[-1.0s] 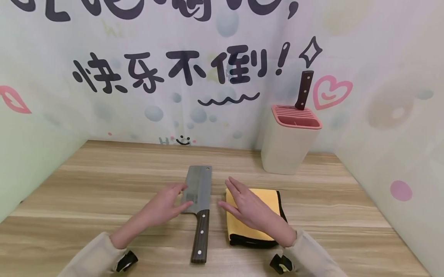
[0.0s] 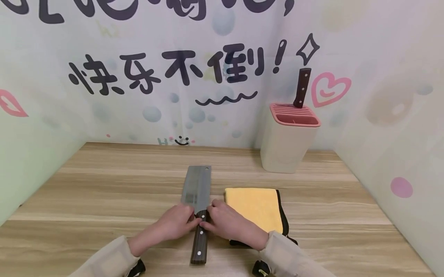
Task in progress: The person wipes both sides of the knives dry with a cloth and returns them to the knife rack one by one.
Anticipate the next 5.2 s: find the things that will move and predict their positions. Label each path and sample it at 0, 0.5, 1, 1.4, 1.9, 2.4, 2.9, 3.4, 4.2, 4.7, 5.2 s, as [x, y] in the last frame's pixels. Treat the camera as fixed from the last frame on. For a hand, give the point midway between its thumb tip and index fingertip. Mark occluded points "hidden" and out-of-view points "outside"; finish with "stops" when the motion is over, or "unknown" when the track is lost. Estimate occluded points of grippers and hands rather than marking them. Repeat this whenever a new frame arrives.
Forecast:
steel cleaver with dark wooden handle: [198, 202] [198, 201] [197, 200] [197, 198] [196, 196] [197, 191] [205, 183] [211, 178] [223, 168] [224, 171] [223, 172]
left hand: [195, 221] [198, 223] [200, 224] [202, 222] [206, 217] [206, 215] [212, 208] [218, 205] [228, 201] [227, 199] [224, 200]
right hand: [205, 219] [206, 222] [204, 225] [202, 221] [201, 216] [203, 212] [210, 198] [217, 195] [226, 190] stops

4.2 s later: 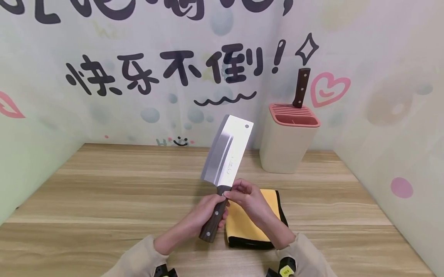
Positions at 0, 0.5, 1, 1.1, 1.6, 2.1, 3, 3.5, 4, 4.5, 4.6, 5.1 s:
steel cleaver with dark wooden handle: [222, 169] [223, 172] [222, 173] [221, 174] [217, 174] stops
yellow cloth with black trim: [255, 218] [255, 218] [255, 218] [255, 218] [255, 218] [254, 218] [255, 210] [253, 208] [254, 205] [257, 189] [260, 183] [263, 173]
left hand: [227, 202] [226, 200] [222, 201] [222, 202] [214, 202] [209, 202] stops
right hand: [224, 191] [225, 190] [223, 190] [223, 192] [234, 215] [244, 229] [249, 213] [247, 207] [248, 208] [256, 192] [260, 187] [261, 169]

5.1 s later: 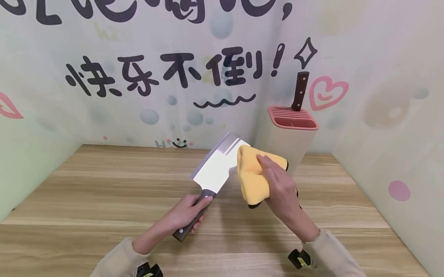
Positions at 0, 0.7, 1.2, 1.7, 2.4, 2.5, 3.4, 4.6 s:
yellow cloth with black trim: [262, 175] [245, 191] [243, 192] [246, 187] [264, 172] [268, 169] [273, 166] [248, 184]
left hand: [209, 205] [211, 206] [214, 209] [210, 213] stops
right hand: [260, 171] [228, 188] [228, 191] [232, 185] [250, 169] [252, 167] [256, 163] [233, 184]

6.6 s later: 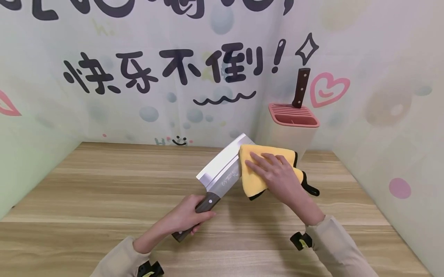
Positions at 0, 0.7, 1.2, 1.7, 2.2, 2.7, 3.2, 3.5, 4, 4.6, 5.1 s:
yellow cloth with black trim: [269, 169] [275, 166] [269, 170] [260, 177] [248, 186] [242, 190] [243, 188] [248, 184] [259, 176] [270, 168] [273, 168]
right hand: [254, 166] [259, 163] [252, 166] [244, 174] [232, 186] [227, 193] [229, 189] [233, 183] [243, 173] [256, 165] [257, 164]

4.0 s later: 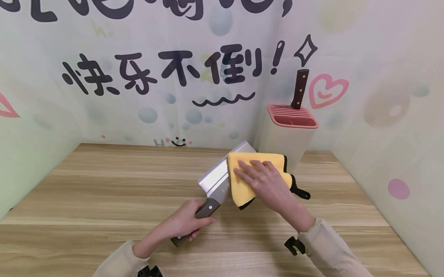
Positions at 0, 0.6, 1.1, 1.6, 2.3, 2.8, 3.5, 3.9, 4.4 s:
yellow cloth with black trim: [258, 177] [269, 169] [272, 169] [265, 173] [249, 186] [240, 193] [243, 189] [254, 183] [265, 174]
right hand: [242, 174] [255, 166] [256, 166] [249, 170] [234, 185] [225, 195] [228, 190] [238, 180] [249, 171]

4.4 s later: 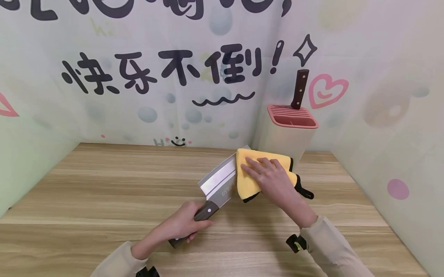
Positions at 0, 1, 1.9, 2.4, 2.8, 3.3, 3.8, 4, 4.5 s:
yellow cloth with black trim: [265, 173] [267, 171] [249, 184] [240, 187] [240, 187] [247, 183] [259, 173] [264, 170] [273, 167]
right hand: [249, 170] [252, 169] [232, 182] [225, 189] [225, 189] [232, 181] [244, 170] [249, 167] [258, 164]

